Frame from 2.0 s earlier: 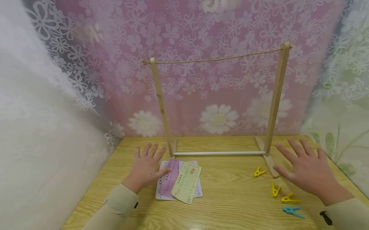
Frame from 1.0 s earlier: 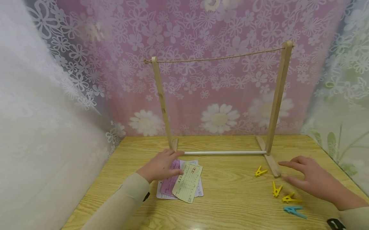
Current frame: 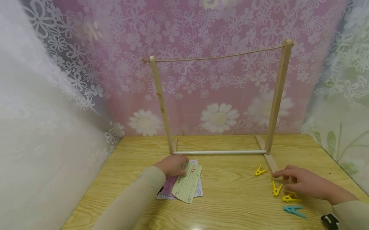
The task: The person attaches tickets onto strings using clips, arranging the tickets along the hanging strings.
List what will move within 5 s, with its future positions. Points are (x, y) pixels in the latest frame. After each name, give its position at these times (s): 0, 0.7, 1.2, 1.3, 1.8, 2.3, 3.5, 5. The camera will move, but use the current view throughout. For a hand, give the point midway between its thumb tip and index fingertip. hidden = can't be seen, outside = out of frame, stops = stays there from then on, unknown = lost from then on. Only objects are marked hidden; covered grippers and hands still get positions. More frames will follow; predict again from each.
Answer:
pale yellow ticket: (187, 183) (188, 182) (188, 179) (188, 179) (188, 177) (192, 171) (205, 150) (233, 114)
yellow clip: (276, 189) (276, 189) (276, 189) (276, 189) (275, 188) (276, 185) (275, 139) (270, 74)
left hand: (193, 167) (189, 172) (186, 168) (186, 167) (186, 165) (187, 161) (198, 146) (228, 106)
right hand: (279, 180) (276, 182) (276, 183) (276, 183) (278, 185) (280, 181) (281, 135) (276, 69)

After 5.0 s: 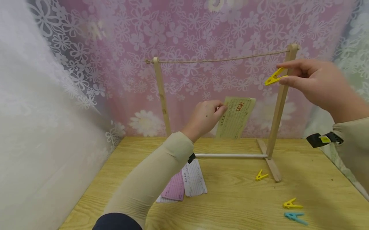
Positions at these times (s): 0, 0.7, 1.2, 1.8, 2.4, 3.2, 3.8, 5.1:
pale yellow ticket: (236, 118) (252, 104) (261, 92) (265, 87) (265, 82) stops
yellow clip: (275, 77) (281, 43) (282, 46) (277, 57) (277, 53) stops
left hand: (231, 109) (245, 97) (255, 84) (259, 81) (260, 80) (254, 91) (238, 108) (204, 141)
right hand: (281, 73) (290, 38) (290, 42) (283, 51) (282, 48) (292, 53) (286, 81) (274, 138)

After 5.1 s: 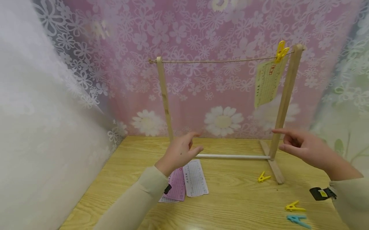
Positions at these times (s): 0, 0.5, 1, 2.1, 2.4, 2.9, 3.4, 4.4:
white ticket: (195, 178) (195, 178) (195, 178) (195, 178) (195, 174) (197, 176) (193, 180) (189, 185)
yellow clip: (264, 178) (264, 178) (264, 178) (264, 178) (264, 178) (263, 177) (265, 173) (265, 165)
left hand: (207, 141) (196, 151) (191, 158) (192, 167) (192, 168) (189, 170) (190, 168) (192, 165)
right hand: (277, 139) (274, 151) (273, 160) (267, 173) (266, 175) (267, 176) (271, 173) (268, 161)

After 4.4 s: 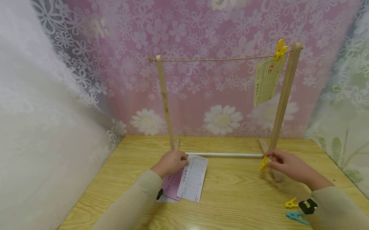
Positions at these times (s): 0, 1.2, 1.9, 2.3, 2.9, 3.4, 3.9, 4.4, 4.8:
white ticket: (193, 178) (208, 151) (216, 137) (220, 126) (225, 106) (232, 92) (236, 89) (237, 88) (237, 85)
yellow clip: (264, 163) (267, 138) (264, 111) (259, 95) (255, 64) (250, 53) (247, 57) stops
left hand: (191, 163) (203, 141) (209, 128) (213, 118) (219, 96) (227, 83) (230, 78) stops
right hand: (267, 159) (273, 135) (270, 109) (265, 93) (263, 60) (256, 47) (252, 49) (251, 54) (251, 52)

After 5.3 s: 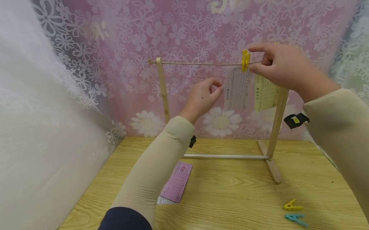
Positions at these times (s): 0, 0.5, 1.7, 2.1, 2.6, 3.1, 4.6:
left hand: (226, 88) (220, 94) (204, 121) (196, 136) (191, 149) (185, 158) (182, 168)
right hand: (252, 58) (256, 70) (268, 117) (272, 135) (279, 157) (285, 175) (292, 198)

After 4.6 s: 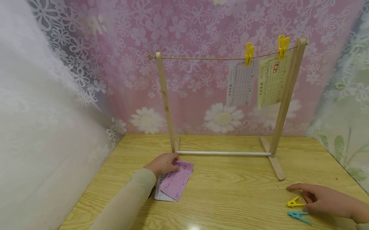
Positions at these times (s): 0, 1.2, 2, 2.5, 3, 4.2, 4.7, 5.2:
pink ticket: (177, 180) (180, 180) (188, 176) (186, 168) (189, 156) (187, 142) (189, 135) (193, 128)
yellow clip: (295, 203) (293, 201) (291, 196) (285, 185) (279, 177) (264, 138) (254, 124) (249, 106)
left hand: (183, 166) (181, 163) (184, 163) (186, 156) (187, 149) (185, 133) (185, 126) (187, 119)
right hand: (296, 196) (296, 196) (296, 191) (290, 183) (284, 174) (269, 135) (260, 120) (254, 102)

